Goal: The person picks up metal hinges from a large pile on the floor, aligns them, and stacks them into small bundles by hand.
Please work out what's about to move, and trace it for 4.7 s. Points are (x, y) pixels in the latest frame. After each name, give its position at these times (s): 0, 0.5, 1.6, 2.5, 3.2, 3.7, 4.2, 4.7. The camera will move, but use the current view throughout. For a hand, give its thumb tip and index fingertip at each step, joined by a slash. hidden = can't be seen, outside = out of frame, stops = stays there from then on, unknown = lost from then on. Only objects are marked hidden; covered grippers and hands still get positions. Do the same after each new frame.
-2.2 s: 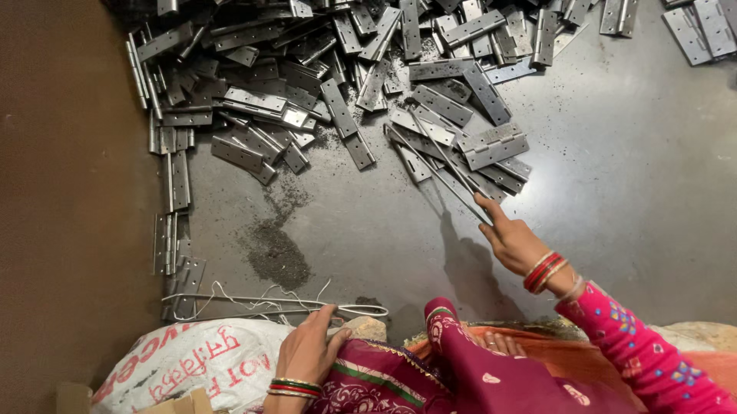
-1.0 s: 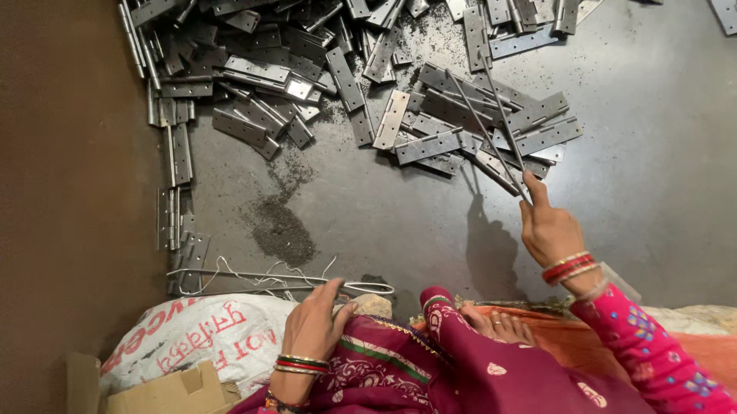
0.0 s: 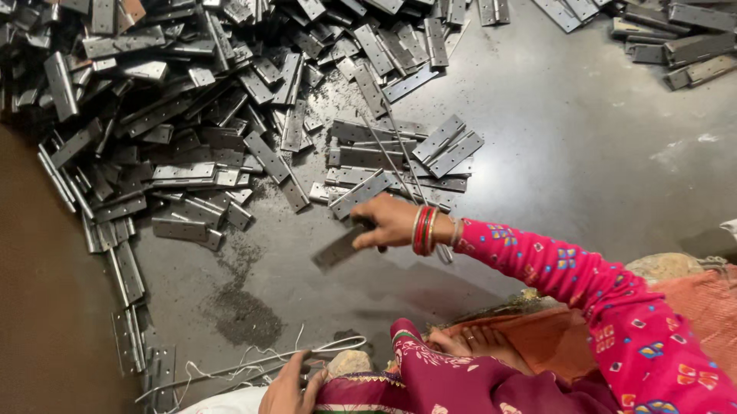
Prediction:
two-pronged wire hook tool: (405, 178) (405, 178) (442, 115) (415, 177) (397, 221) (473, 152) stops
left hand: (322, 373)/(306, 352) (319, 367)/(303, 345) (327, 378)/(310, 355) (335, 375)/(319, 355) (332, 371)/(316, 352) (364, 283)/(348, 274) (370, 243)/(358, 243) (378, 243)/(360, 243)
right hand: (362, 237)/(364, 224) outside (456, 145)/(458, 122) (455, 227)/(451, 200) (444, 255)/(433, 230) (473, 191)/(476, 147) (408, 229)/(378, 178) (357, 164)/(358, 151)

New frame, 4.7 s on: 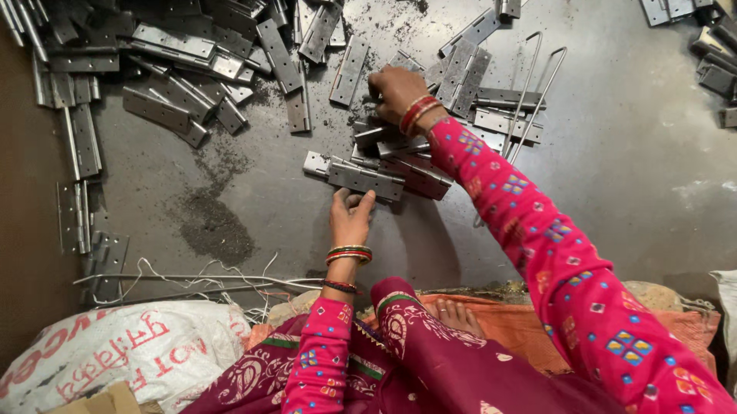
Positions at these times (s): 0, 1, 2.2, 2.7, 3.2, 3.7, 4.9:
large bundle of metal hinges: (380, 164) (384, 158) (374, 158) (364, 155) (361, 174) (359, 190) (400, 198)
left hand: (370, 192)/(350, 187) (341, 195)/(330, 189) (356, 186)/(337, 179) (361, 182)/(341, 176) (362, 188)/(343, 183) (357, 193)/(348, 186) (394, 217)/(381, 183)
right hand: (374, 101)/(379, 87) outside (406, 187)/(416, 154) (376, 157)/(395, 113) (371, 182)/(392, 153) (367, 189)/(377, 183) (400, 220)/(393, 179)

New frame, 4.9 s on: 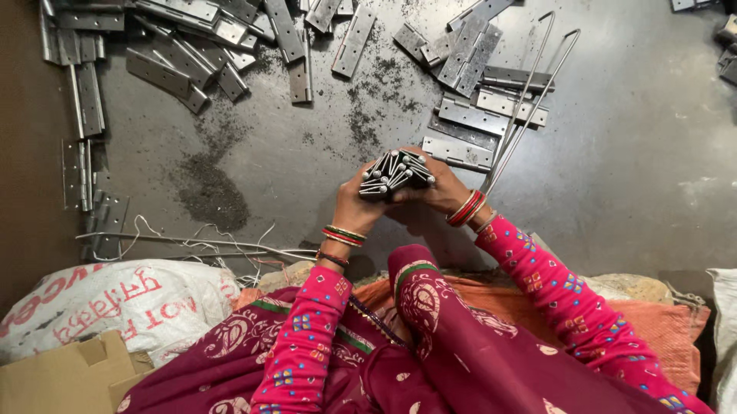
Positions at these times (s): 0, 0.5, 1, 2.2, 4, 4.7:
two-pronged wire hook tool: (526, 103) (526, 103) (526, 103) (526, 103) (526, 103) (559, 73)
large bundle of metal hinges: (395, 175) (442, 201) (435, 200) (464, 202) hidden hidden
left hand: (392, 197)/(381, 163) (427, 219)/(416, 170) (411, 211)/(419, 185) (433, 219)/(434, 182) (420, 238)/(421, 200) (428, 234)/(421, 205)
right hand: (398, 201)/(394, 158) (446, 225)/(445, 168) (426, 221)/(429, 185) (449, 230)/(463, 181) outside (551, 132)/(572, 129)

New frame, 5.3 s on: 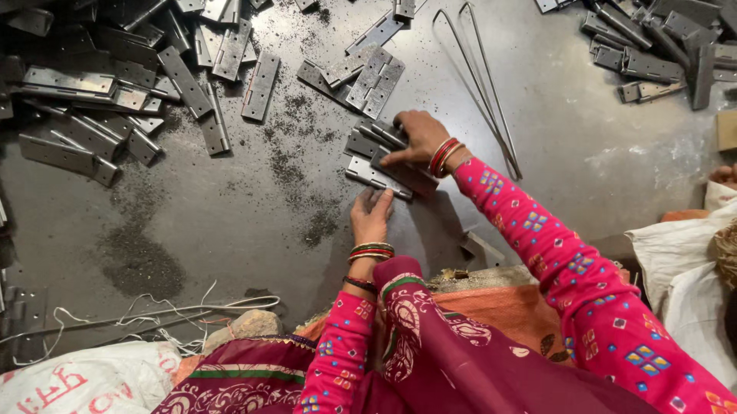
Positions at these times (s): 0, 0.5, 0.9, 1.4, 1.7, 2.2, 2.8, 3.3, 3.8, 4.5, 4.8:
small bundle of metal hinges: (386, 159) (379, 187) (379, 192) (407, 175) (408, 210) (420, 216) (422, 209) (391, 218) (403, 220) (394, 213) (390, 218)
left hand: (386, 194)/(372, 188) (396, 207)/(368, 198) (394, 209)/(375, 196) (402, 215)/(358, 183) (383, 224)/(386, 189) (397, 226)/(387, 186) (391, 233)/(395, 202) (368, 227)/(368, 203) (381, 229)/(373, 188) (377, 239)/(365, 207) (363, 233)/(363, 186)
right hand: (382, 165)/(398, 128) (374, 191)/(397, 154) (377, 195)/(390, 171) (433, 198)/(429, 161) (416, 219)/(398, 188) (420, 229)/(423, 189) (415, 224)/(418, 199) (388, 223)/(389, 205) (379, 234)/(384, 198) (366, 232)/(390, 190) (364, 239)/(389, 180)

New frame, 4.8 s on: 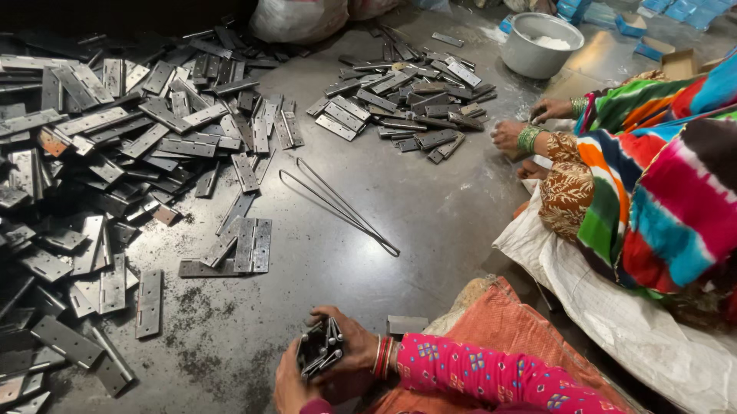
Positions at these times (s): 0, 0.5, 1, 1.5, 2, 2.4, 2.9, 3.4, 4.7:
small bundle of metal hinges: (320, 347) (341, 363) (342, 365) (358, 348) (359, 345) (349, 349) (347, 317) (321, 336) hidden
left hand: (319, 373)/(296, 329) (344, 368)/(326, 365) (324, 362)/(316, 355) (274, 356)/(274, 341) (258, 363)/(261, 354) (322, 356)/(318, 346) (330, 361)/(323, 339) (328, 365)/(317, 343) (323, 372)/(299, 354)
right hand: (317, 380)/(310, 311) (326, 341)/(317, 351) (347, 346)/(329, 361) (352, 325)/(333, 335) (350, 321)/(336, 332) (345, 329)/(334, 340) (337, 350)/(329, 318) (319, 363)/(315, 340) (363, 207)/(378, 191)

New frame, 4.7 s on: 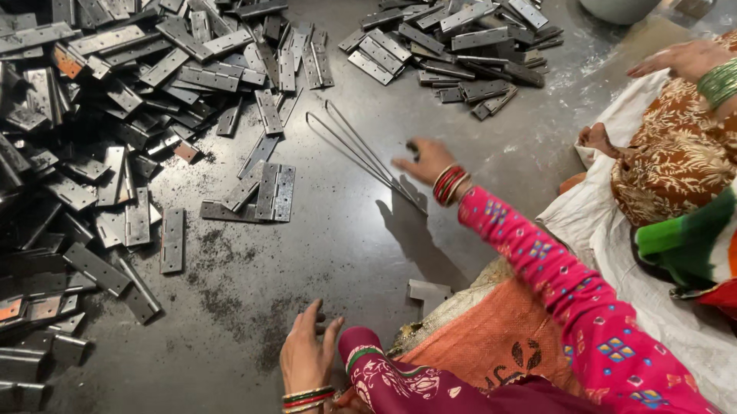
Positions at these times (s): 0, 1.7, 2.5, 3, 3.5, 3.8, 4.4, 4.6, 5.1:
two-pronged wire hook tool: (366, 155) hidden hidden hidden (77, 166) (104, 181) (118, 177) (126, 178) (234, 251)
left hand: (338, 321)/(315, 301) (314, 330)/(292, 332) unknown
right hand: (391, 160)/(408, 144) outside unknown

